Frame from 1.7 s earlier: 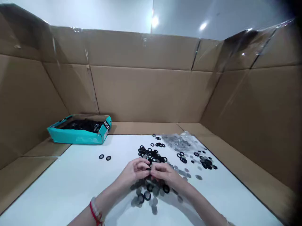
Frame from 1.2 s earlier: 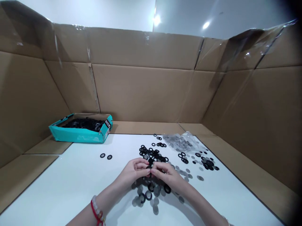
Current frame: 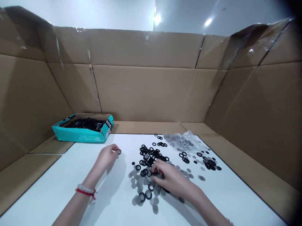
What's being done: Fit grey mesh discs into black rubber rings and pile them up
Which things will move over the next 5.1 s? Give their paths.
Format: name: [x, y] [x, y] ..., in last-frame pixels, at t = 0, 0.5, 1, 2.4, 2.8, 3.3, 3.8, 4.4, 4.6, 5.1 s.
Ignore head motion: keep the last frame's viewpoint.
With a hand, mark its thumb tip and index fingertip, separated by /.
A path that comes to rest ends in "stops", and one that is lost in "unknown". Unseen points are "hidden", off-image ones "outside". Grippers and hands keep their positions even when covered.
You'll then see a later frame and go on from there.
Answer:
black rubber ring with mesh disc: [119, 152] [106, 153] stops
black rubber ring: [138, 168] [138, 168] [141, 163] [147, 168] [148, 168] [149, 168] [148, 165] stops
left hand: [120, 151]/[120, 153] [133, 162]/[135, 159] [143, 166]/[143, 163] [152, 173]/[148, 166] [151, 167]/[148, 162] [151, 168]/[150, 163] [150, 165]/[147, 162] [150, 165]/[145, 162] [151, 166]/[149, 162] [150, 164]/[148, 165]
right hand: [154, 177]/[154, 176] [155, 181]/[149, 178] [154, 167]/[151, 164] [150, 166]/[152, 174] [151, 164]/[154, 173] [152, 163]/[154, 172] [149, 168]/[150, 169] [150, 167]/[152, 173] [149, 167]/[150, 172] [151, 166]/[151, 170]

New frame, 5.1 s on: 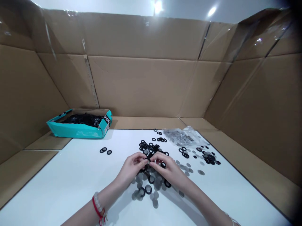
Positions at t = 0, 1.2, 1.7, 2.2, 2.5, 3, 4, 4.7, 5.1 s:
black rubber ring: [148, 161] [150, 163] [149, 163] [148, 164] [148, 164] [148, 165] [148, 166] [113, 150] [113, 150]
grey mesh disc: [148, 161] [150, 163] [149, 163] [148, 164] [148, 164] [148, 165] [148, 166] [113, 150] [113, 150]
left hand: [150, 159]/[148, 161] [151, 163]/[148, 163] [152, 164]/[148, 167] [151, 163]/[147, 166] [151, 163]/[148, 168] [151, 164]/[148, 168] [150, 165]/[148, 168] [143, 170]/[146, 167] [142, 163]/[147, 159]
right hand: [151, 161]/[151, 165] [152, 162]/[155, 168] [151, 163]/[155, 170] [150, 165]/[153, 171] [150, 163]/[154, 171] [150, 163]/[156, 171] [148, 176]/[151, 165] [157, 173]/[153, 169] [155, 162]/[151, 160]

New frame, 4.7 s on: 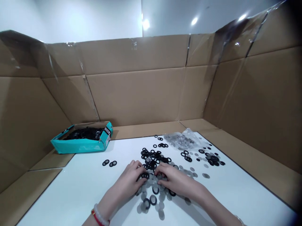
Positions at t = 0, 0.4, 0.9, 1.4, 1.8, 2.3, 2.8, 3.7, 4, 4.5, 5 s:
black rubber ring: [144, 176] [144, 171] [150, 170] [150, 172] [150, 172] [151, 168] [150, 171] [150, 168] [150, 171] stops
grey mesh disc: hidden [155, 169] [152, 170] [151, 172] [150, 172] [151, 168] [150, 171] [150, 168] [150, 171] stops
left hand: [147, 180]/[149, 176] [144, 172]/[149, 167] [155, 171]/[152, 168] [154, 171]/[151, 167] [154, 170]/[150, 167] [153, 169]/[151, 165] [151, 171]/[150, 175] [153, 167]/[151, 169] [151, 170]/[151, 172] [154, 171]/[151, 172] [150, 170]/[147, 173]
right hand: [161, 181]/[156, 178] [157, 170]/[153, 168] [151, 169]/[153, 163] [151, 169]/[151, 166] [152, 169]/[153, 167] [150, 170]/[153, 165] [153, 173]/[156, 169] [151, 171]/[154, 164] [150, 173]/[154, 168] [150, 170]/[154, 164] [151, 170]/[155, 164]

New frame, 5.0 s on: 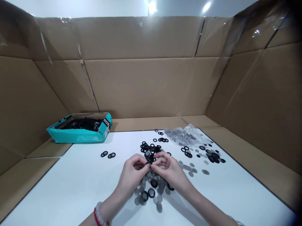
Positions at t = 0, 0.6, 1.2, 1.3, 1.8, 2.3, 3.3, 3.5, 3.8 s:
left hand: [150, 164]/[146, 167] [153, 165]/[144, 167] [153, 168]/[147, 162] [152, 167]/[147, 161] [152, 168]/[148, 162] [144, 168]/[154, 167] [152, 165]/[148, 168] [152, 167]/[149, 171] [151, 166]/[149, 170]
right hand: [150, 165]/[155, 159] [150, 165]/[158, 160] [150, 166]/[156, 161] [150, 166]/[156, 161] [151, 165]/[157, 159] [150, 165]/[152, 167] [151, 165]/[157, 174] [150, 167]/[156, 176] [150, 170]/[148, 162]

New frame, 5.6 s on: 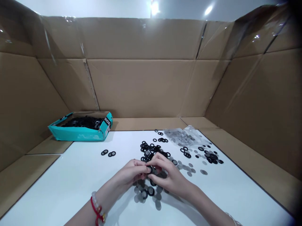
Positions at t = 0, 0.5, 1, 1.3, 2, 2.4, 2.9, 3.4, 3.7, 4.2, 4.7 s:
black rubber ring: [150, 169] [151, 170] [152, 172] [151, 172] [149, 168] [108, 150] [111, 152] stops
grey mesh disc: [150, 169] [151, 170] [152, 172] [151, 172] [149, 168] [108, 150] [111, 152] stops
black rubber ring: hidden hidden hidden hidden hidden [141, 165] [142, 165] [150, 165] stops
left hand: [152, 171]/[150, 175] [155, 170]/[151, 177] [154, 173]/[145, 179] [153, 176]/[151, 179] [150, 166]/[146, 170] [109, 150]/[111, 149] [141, 167]/[141, 165] [156, 170]/[151, 165] [153, 165]/[149, 162] stops
right hand: [151, 175]/[146, 170] [150, 177]/[144, 166] [148, 178]/[154, 176] [150, 179]/[145, 175] [148, 180]/[153, 166] [160, 174]/[155, 173] [155, 163]/[153, 160] [151, 162]/[152, 160] [151, 161]/[153, 161] [148, 165]/[152, 164] [150, 162]/[150, 163]

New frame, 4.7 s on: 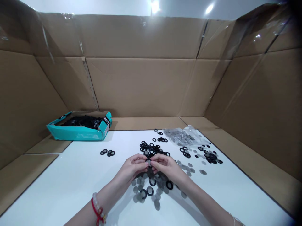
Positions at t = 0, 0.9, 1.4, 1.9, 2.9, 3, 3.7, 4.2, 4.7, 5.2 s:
left hand: [151, 164]/[147, 160] [150, 162]/[146, 158] [150, 163]/[146, 157] [152, 164]/[146, 159] [150, 160]/[149, 161] [152, 163]/[151, 162] [150, 159]/[146, 161] [150, 164]/[149, 165] [153, 163]/[150, 164] [153, 164]/[150, 170]
right hand: [150, 162]/[150, 162] [154, 160]/[150, 162] [150, 161]/[151, 168] [150, 162]/[153, 171] [149, 164]/[150, 167] [149, 165]/[153, 170] [149, 164]/[148, 162] [150, 165]/[155, 173] [150, 165]/[153, 171] [151, 165]/[156, 172]

